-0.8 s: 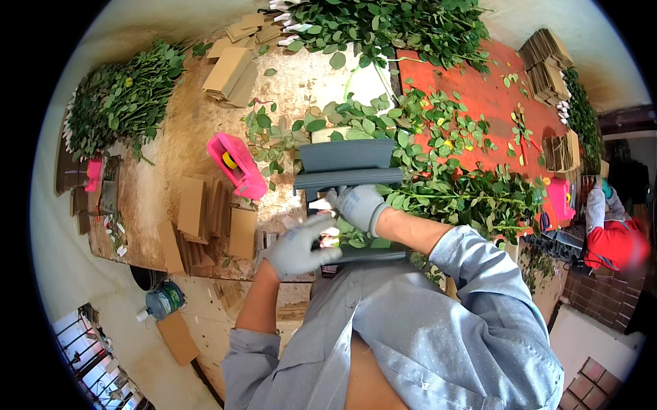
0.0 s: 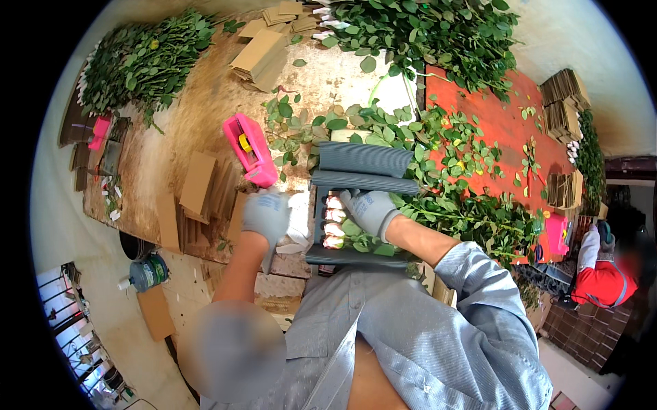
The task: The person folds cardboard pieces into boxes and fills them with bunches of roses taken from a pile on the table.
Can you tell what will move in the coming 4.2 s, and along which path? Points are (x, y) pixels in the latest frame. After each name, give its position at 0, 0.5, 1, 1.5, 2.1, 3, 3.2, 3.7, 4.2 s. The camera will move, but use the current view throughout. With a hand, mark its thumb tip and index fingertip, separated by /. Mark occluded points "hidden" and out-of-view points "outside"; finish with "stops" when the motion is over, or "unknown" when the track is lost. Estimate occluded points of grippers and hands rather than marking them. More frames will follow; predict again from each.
leafy rose with pale pink bud: hidden hidden hidden (392, 57) (400, 112) (386, 208) (384, 207) (387, 209) (392, 208)
white bud sleeve: hidden hidden hidden hidden (273, 141) (328, 192) (325, 190) (328, 190) hidden
left hand: (292, 213)/(290, 203) (327, 240)/(336, 224) (325, 244)/(337, 223) (320, 251)/(334, 227) (327, 244)/(337, 220) (331, 233)/(335, 224) (331, 233)/(337, 219) (330, 220)/(339, 200) (317, 202)/(320, 197)
right hand: (354, 208)/(350, 200) (346, 216)/(340, 201) (396, 75)/(392, 64) (380, 61)/(381, 57) (386, 129)/(385, 118) (384, 221)/(387, 208) (344, 205)/(344, 194) (353, 199)/(352, 187) (358, 199)/(352, 188)

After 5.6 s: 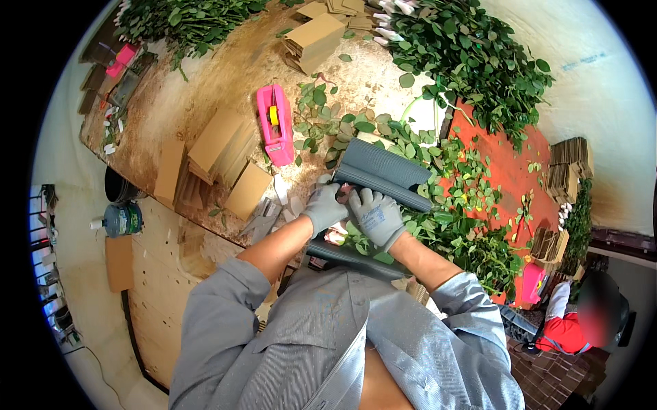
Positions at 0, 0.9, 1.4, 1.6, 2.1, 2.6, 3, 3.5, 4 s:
leafy rose with pale pink bud: (390, 212) (401, 220) (401, 220) (401, 220) hidden hidden hidden hidden hidden
bent green stem with few leaves: (425, 96) (425, 96) (425, 96) (425, 96) (427, 103) (527, 250) hidden hidden hidden
left hand: (345, 207)/(342, 199) (327, 204)/(325, 193) (338, 230)/(350, 207) (340, 232)/(352, 208) (337, 234)/(351, 212) (339, 228)/(348, 201) (345, 224)/(351, 198) (345, 233)/(351, 202) (343, 242)/(357, 215)
right hand: (357, 208)/(359, 199) (360, 212)/(362, 194) (415, 194)/(419, 180) (443, 137)/(445, 132) (426, 135)/(427, 133) (520, 302)/(518, 300) (353, 342)/(354, 344) (441, 325)/(445, 330) (498, 75)/(515, 62)

